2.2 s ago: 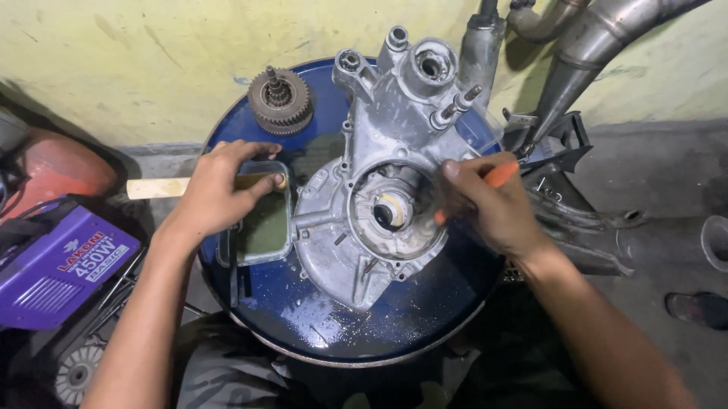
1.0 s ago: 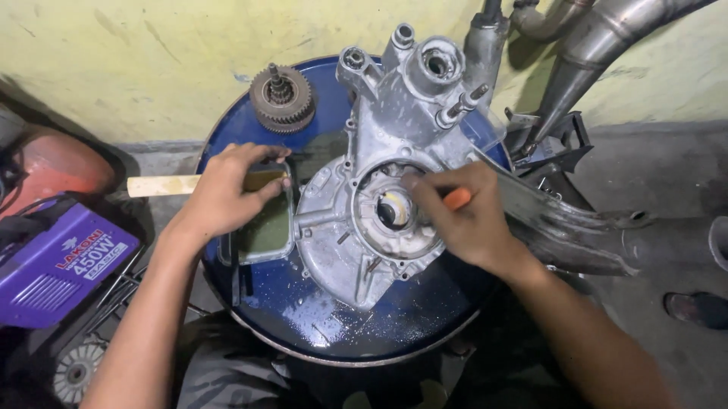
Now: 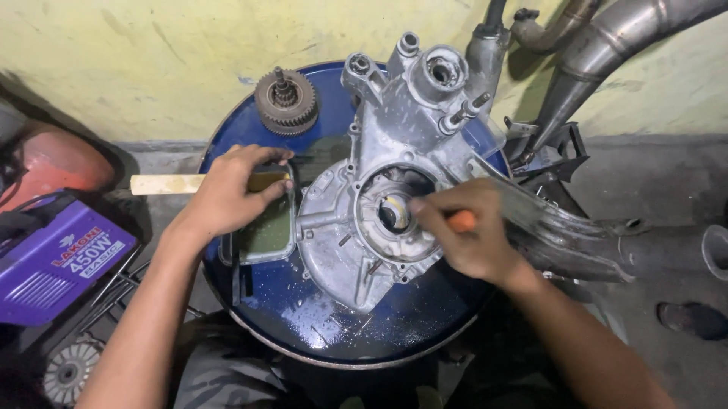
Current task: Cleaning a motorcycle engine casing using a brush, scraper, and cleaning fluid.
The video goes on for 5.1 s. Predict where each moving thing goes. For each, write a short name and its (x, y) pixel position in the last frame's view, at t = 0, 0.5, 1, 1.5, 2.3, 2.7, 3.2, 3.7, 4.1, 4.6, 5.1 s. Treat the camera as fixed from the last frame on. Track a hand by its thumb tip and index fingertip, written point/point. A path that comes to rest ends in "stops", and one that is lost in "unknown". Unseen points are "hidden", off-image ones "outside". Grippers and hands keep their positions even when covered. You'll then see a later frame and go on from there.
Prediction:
orange-handled paintbrush: (441, 218) (435, 223) (468, 195) (468, 197) (462, 212) (463, 197) (484, 201) (471, 207) (465, 202) (469, 189) (417, 200)
right hand: (409, 206)/(427, 244) (404, 206)/(438, 251) (480, 174)/(475, 199) (459, 162)/(448, 183) (450, 195)/(451, 219) (443, 162)/(463, 202) (470, 169)/(490, 208) (454, 172)/(473, 209) (442, 172)/(460, 209) (494, 158)/(467, 169) (433, 165)/(423, 179)

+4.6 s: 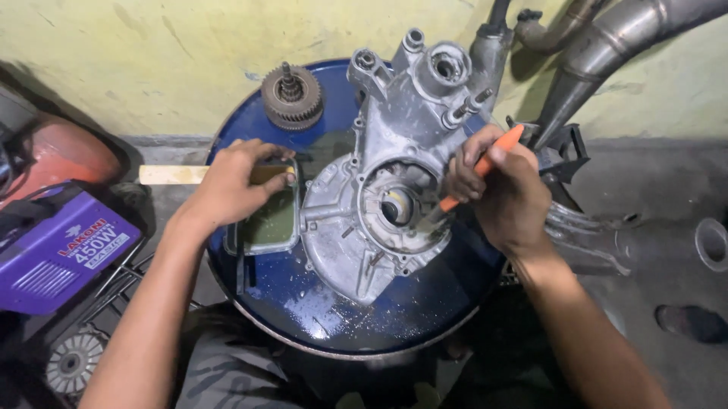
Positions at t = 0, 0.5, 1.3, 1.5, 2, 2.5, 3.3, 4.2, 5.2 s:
orange-handled paintbrush: (469, 182) (419, 191) (445, 160) (432, 167) (391, 178) (469, 174) (455, 177) (469, 170) (419, 187)
left hand: (287, 180)/(286, 156) (286, 179)/(285, 157) (285, 180)/(283, 158) (286, 179)/(283, 156) (285, 180)/(284, 156) (278, 178)/(277, 154) (279, 167)/(278, 143) (279, 173)/(279, 152) (276, 170)/(277, 150)
right hand: (493, 151)/(467, 162) (435, 157)/(424, 171) (499, 119)/(477, 114) (478, 126)/(470, 125) (386, 170)/(394, 167) (475, 173)/(482, 155) (443, 191)/(452, 179) (477, 163)/(481, 143) (414, 196)/(413, 179)

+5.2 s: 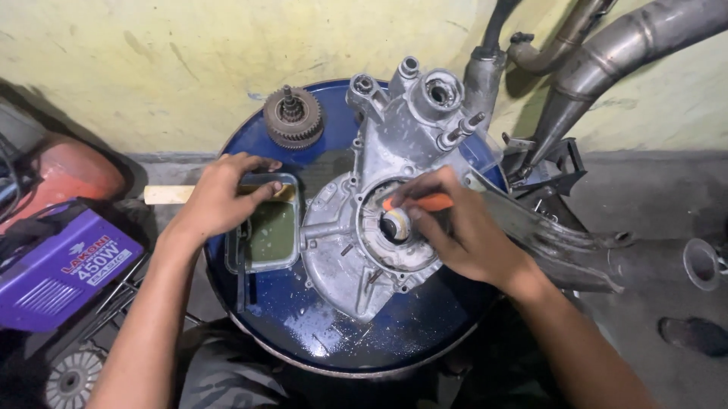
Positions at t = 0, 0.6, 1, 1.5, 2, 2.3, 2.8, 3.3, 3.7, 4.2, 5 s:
orange-handled paintbrush: (414, 204) (468, 186) (440, 201) (443, 203) (438, 200) (438, 201) (422, 229) (415, 213) (413, 222) (404, 223) (405, 222)
left hand: (275, 188)/(276, 168) (257, 180)/(257, 158) (264, 184)/(264, 162) (269, 183)/(267, 161) (266, 186)/(265, 163) (266, 186)/(265, 163) (266, 187)/(265, 163) (273, 187)/(273, 163) (277, 187)/(275, 164) (270, 187)/(269, 164) (270, 189)/(267, 168)
right hand: (410, 213)/(408, 197) (480, 190)/(491, 180) (437, 210)/(429, 192) (434, 202)/(442, 195) (427, 198)/(440, 208) (428, 207)/(431, 196) (416, 240)/(411, 225) (398, 198)/(411, 216) (398, 217)/(410, 221) (398, 213)/(406, 203) (395, 223)/(400, 207)

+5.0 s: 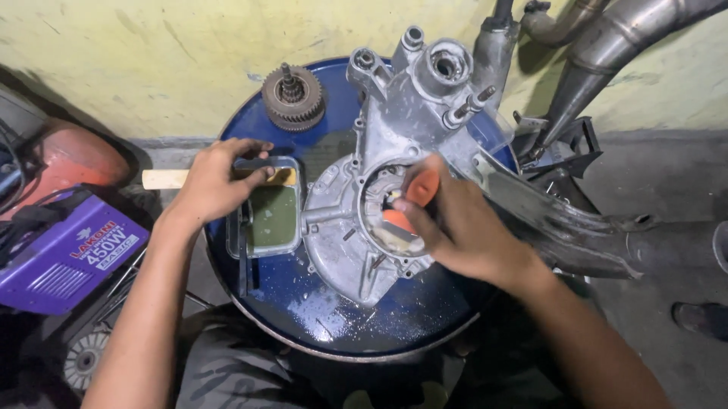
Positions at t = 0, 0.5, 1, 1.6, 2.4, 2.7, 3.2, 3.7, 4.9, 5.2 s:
orange-handled paintbrush: (409, 204) (412, 203) (405, 189) (462, 190) (446, 194) (454, 180) (440, 196) (433, 194) (430, 184) (422, 193)
right hand: (399, 206)/(405, 189) (401, 211)/(415, 208) (396, 189)/(396, 176) (453, 188)/(464, 178) (432, 194)/(437, 184) (442, 176)/(463, 152) (427, 207)/(434, 184) (425, 199)/(443, 175) (437, 181)/(434, 168) (413, 197)/(414, 183)

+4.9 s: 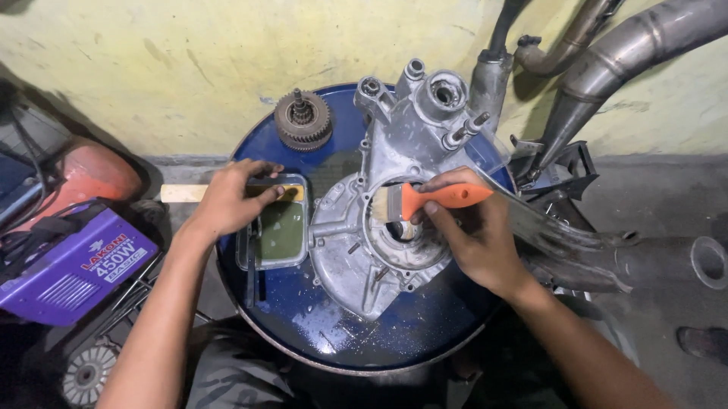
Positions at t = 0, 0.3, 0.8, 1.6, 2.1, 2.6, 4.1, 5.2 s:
orange-handled paintbrush: (430, 201) (423, 209) (422, 201) (398, 220) (408, 233) (433, 251) (438, 209) (436, 167)
left hand: (280, 191)/(278, 172) (278, 190)/(279, 171) (278, 190)/(278, 170) (278, 190)/(278, 171) (279, 190)/(275, 173) (278, 191)/(275, 172) (274, 191)/(272, 172) (265, 185)/(264, 167)
right hand: (436, 198)/(434, 186) (415, 213)/(415, 200) (413, 203)/(413, 194) (396, 226)/(392, 219) (403, 239)/(397, 230) (432, 253)/(421, 254) (429, 208)/(435, 197) (439, 160)/(450, 144)

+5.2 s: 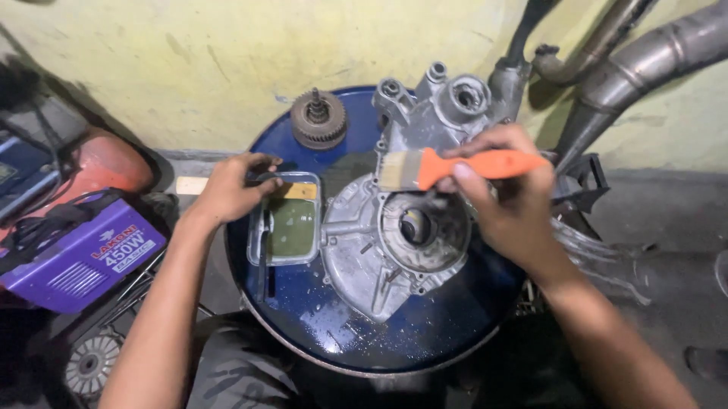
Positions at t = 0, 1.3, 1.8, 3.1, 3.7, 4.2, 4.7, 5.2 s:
orange-handled paintbrush: (457, 169) (431, 199) (457, 202) (471, 207) (458, 193) (436, 193) (440, 192) (447, 189)
left hand: (279, 182)/(278, 164) (287, 182)/(289, 159) (280, 185)/(281, 165) (290, 185)/(292, 163) stops
right hand: (461, 162)/(472, 147) (435, 212)/(425, 205) (454, 211)/(447, 205) (461, 219)/(468, 206) (455, 199)/(452, 194) (437, 207)/(432, 205) (435, 202)/(436, 194) (444, 191)/(447, 190)

